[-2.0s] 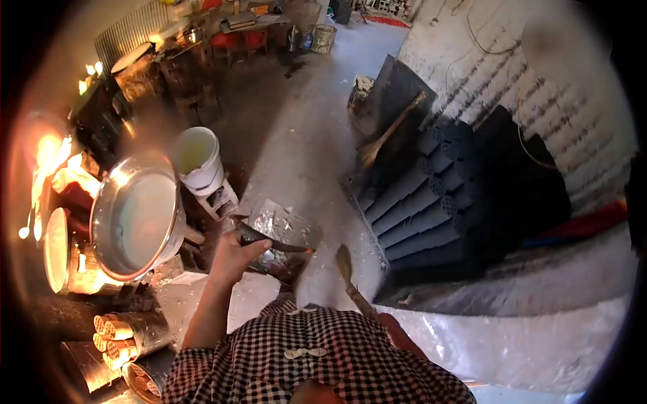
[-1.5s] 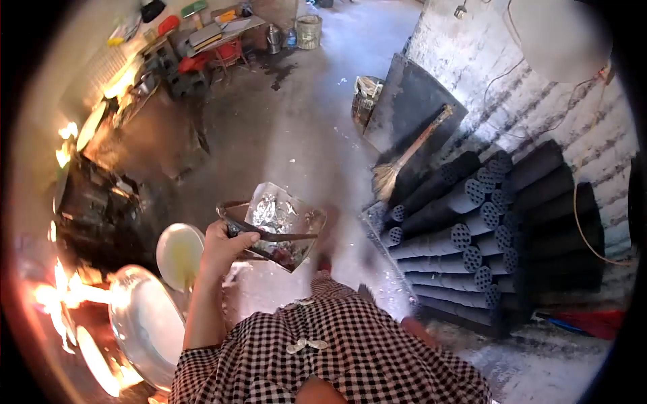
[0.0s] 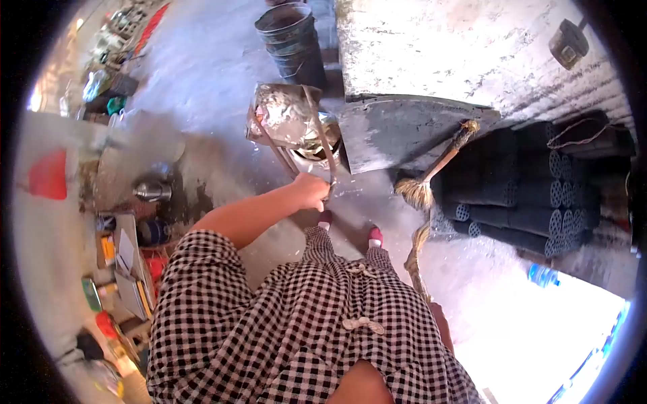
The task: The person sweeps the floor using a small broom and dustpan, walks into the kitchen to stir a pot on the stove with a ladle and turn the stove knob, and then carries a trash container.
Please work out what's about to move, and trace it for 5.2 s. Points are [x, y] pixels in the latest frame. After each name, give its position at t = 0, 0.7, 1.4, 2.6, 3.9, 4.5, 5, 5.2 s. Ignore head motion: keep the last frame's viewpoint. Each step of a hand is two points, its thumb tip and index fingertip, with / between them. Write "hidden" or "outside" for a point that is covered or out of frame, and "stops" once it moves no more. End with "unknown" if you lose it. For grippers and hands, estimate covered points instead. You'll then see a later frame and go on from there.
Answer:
metal dustpan with handle: [286, 119] [281, 105] [280, 124] [218, 163] [289, 130] [273, 127] [287, 134] [292, 132]
small straw broom with wrapped handle: [414, 261] [356, 284] [348, 259] [316, 156] [292, 134] [295, 144] stops
left hand: [319, 211]/[318, 195] [291, 180]/[290, 160] [260, 174]/[258, 155] [187, 164]/[187, 161] [263, 115]/[258, 112] [257, 116]/[251, 116] [269, 123]/[262, 124] [273, 126]/[267, 123]
right hand: [410, 295]/[412, 299] [356, 317]/[362, 317] [360, 307]/[371, 300] [346, 195]/[346, 197] [279, 231]/[304, 224] [297, 227]/[312, 227] [290, 236]/[305, 234] [287, 239]/[304, 238]

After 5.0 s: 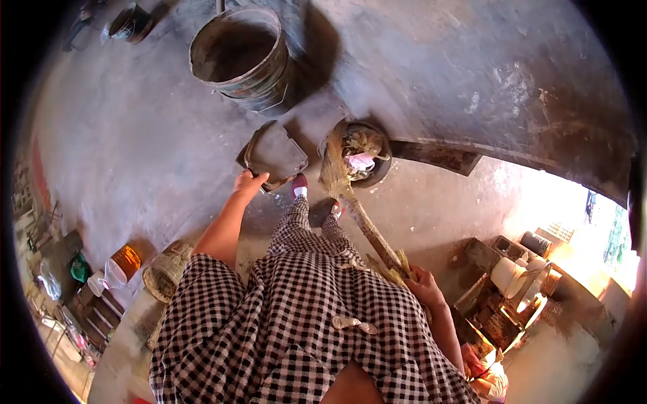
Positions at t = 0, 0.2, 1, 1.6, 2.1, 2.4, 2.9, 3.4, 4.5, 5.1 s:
metal dustpan with handle: [273, 156] [274, 149] [276, 142] [285, 147] [285, 147] [285, 147] [285, 147] [285, 147] hidden hidden
small straw broom with wrapped handle: [359, 214] [357, 216] [353, 198] [299, 210] [220, 49] [226, 33] [247, 38] [200, 47] hidden hidden
left hand: [267, 175]/[256, 177] [271, 173]/[258, 171] [274, 170]/[264, 159] [268, 257]/[264, 255] [217, 254]/[218, 254] [179, 252]/[182, 253] [206, 257]/[207, 258] [179, 263]/[183, 264] [116, 269]/[121, 271] [83, 260]/[85, 260]
right hand: [404, 280]/[405, 265] [405, 285]/[408, 270] [421, 279]/[412, 267] [424, 267]/[406, 246] [333, 143]/[335, 99] [307, 100]/[299, 66] [318, 104]/[318, 77] [244, 100]/[243, 73] [78, 160]/[80, 154] [65, 180]/[67, 178]

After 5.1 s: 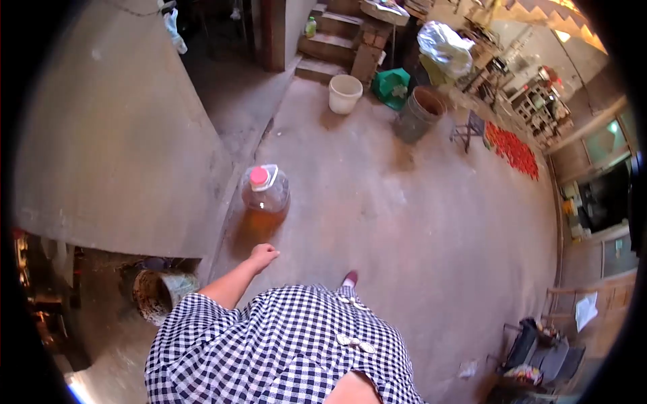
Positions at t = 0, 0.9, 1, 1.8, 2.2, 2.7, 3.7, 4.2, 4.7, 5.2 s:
left hand: [277, 254]/[274, 254] [278, 98]/[275, 102] [273, 63]/[270, 66] [207, 55]/[207, 60] [177, 36]/[176, 40] outside unknown
right hand: [387, 347]/[388, 345] [350, 77]/[348, 78] [327, 63]/[326, 64] [221, 4]/[219, 6] outside outside outside outside outside outside

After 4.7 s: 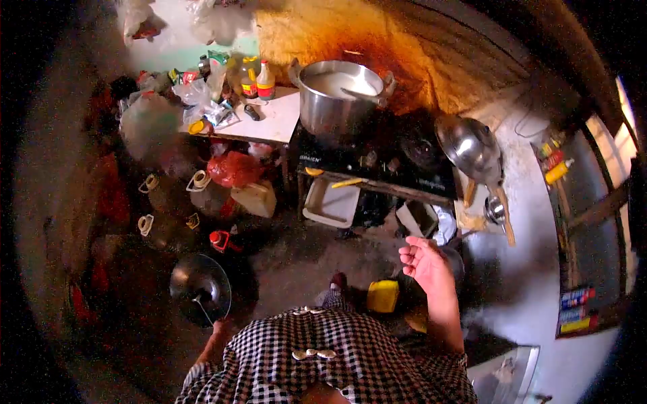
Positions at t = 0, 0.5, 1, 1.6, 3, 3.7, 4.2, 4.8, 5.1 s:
long steel ladle: [362, 96] [362, 96] [352, 86] [370, 84] [356, 107] [350, 115] [349, 115] [322, 81] [316, 75]
right hand: [426, 241]/[411, 241] [409, 112]/[399, 116] [375, 99]/[370, 90] [394, 82]/[392, 91] [361, 159]/[375, 135] [335, 178]/[346, 150] [375, 188]/[378, 180] [386, 157]/[389, 149] [380, 155]/[381, 150]

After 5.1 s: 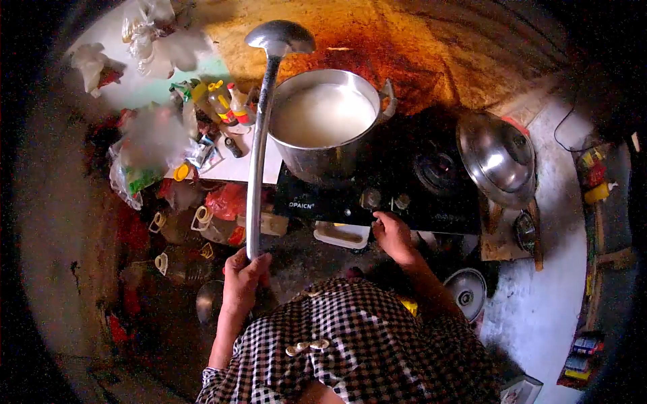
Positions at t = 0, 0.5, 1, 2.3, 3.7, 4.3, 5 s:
long steel ladle: [261, 139] [268, 135] [272, 131] [276, 131] [271, 128] [268, 129] [265, 126]
left hand: [263, 254]/[262, 262] [274, 248]/[273, 254] [274, 246]/[272, 250] [277, 250]/[274, 253] [272, 247]/[269, 251] [268, 248]/[265, 252] [265, 244]/[263, 248]
right hand: [375, 223]/[377, 213] [383, 223]/[384, 213] [379, 223]/[383, 215] [376, 232]/[380, 222] [374, 237]/[377, 227] stops

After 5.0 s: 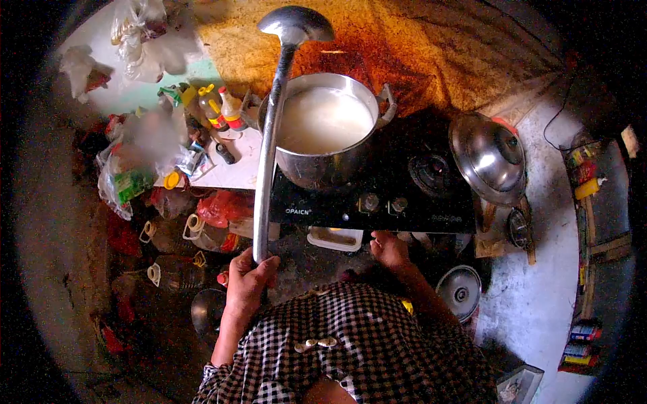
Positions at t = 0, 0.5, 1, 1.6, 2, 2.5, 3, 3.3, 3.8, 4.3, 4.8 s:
long steel ladle: [270, 134] [266, 131] [252, 146] [245, 140] [249, 135] [250, 131] stops
left hand: [274, 256]/[272, 261] [272, 256]/[269, 256] [259, 247]/[257, 251] [255, 230]/[251, 234] [257, 227]/[255, 230] stops
right hand: [371, 244]/[373, 233] [370, 243]/[373, 237] [366, 256]/[367, 246] [365, 257]/[365, 249] [366, 253]/[368, 246] [366, 249]/[368, 243] stops

